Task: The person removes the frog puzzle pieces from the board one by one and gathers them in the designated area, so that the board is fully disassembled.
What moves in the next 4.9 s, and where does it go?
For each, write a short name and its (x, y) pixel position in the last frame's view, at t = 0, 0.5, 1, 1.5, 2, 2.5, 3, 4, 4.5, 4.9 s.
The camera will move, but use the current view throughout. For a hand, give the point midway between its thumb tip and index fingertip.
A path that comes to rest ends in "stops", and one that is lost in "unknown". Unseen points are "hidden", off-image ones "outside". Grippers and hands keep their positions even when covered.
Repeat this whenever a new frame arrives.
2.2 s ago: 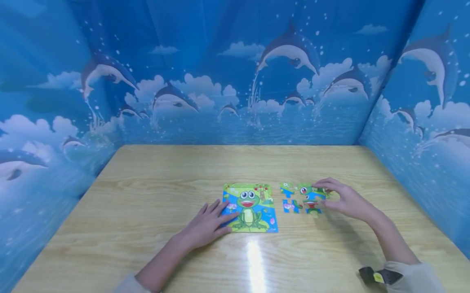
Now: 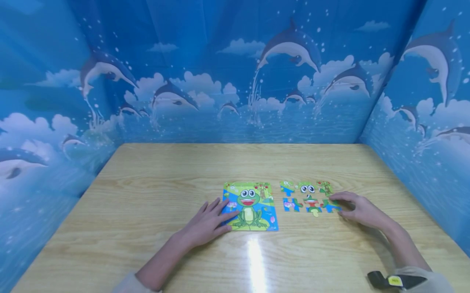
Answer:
right hand: (333, 207) (330, 200) (294, 196) (252, 202) (232, 209) (230, 216) stops

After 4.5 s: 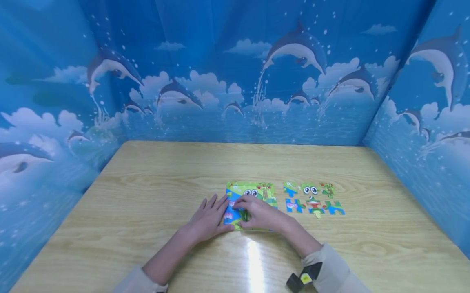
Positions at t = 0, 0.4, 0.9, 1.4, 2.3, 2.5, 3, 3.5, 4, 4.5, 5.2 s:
corner puzzle piece with pink lotus: (234, 219) (234, 219) (234, 218) (234, 218) (234, 218) (234, 217) (237, 215) (270, 208) (296, 218) (299, 226) (298, 226)
right hand: (235, 217) (235, 216) (234, 216) (235, 215) (236, 217) (235, 218) (237, 214) (270, 209) (296, 217) (299, 227) (298, 228)

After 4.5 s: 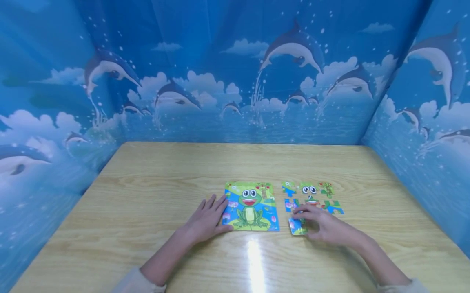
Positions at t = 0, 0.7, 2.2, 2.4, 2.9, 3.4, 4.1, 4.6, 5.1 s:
right hand: (298, 227) (296, 228) (261, 215) (251, 213) (248, 217) stops

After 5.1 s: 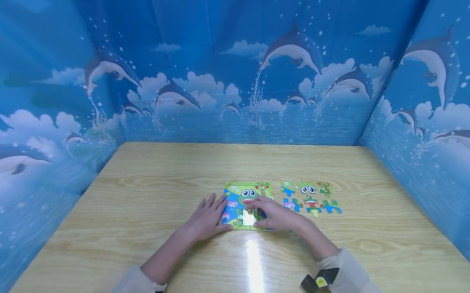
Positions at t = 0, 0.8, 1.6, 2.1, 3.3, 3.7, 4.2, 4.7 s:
frog belly puzzle piece: (251, 217) (251, 217) (265, 210) (300, 210) (318, 225) stops
right hand: (248, 218) (248, 218) (263, 210) (300, 211) (318, 229) stops

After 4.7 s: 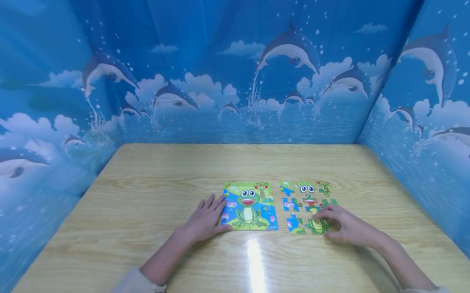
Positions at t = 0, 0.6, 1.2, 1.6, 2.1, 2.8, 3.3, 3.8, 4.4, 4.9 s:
corner puzzle piece with pink bud: (268, 220) (268, 220) (268, 220) (267, 218) (267, 218) (266, 217) (266, 216) (287, 212) (319, 211) (338, 217)
right hand: (318, 227) (282, 215) (261, 215) (261, 218) (261, 219) (261, 219) (262, 217) (282, 213) (318, 214) (333, 219)

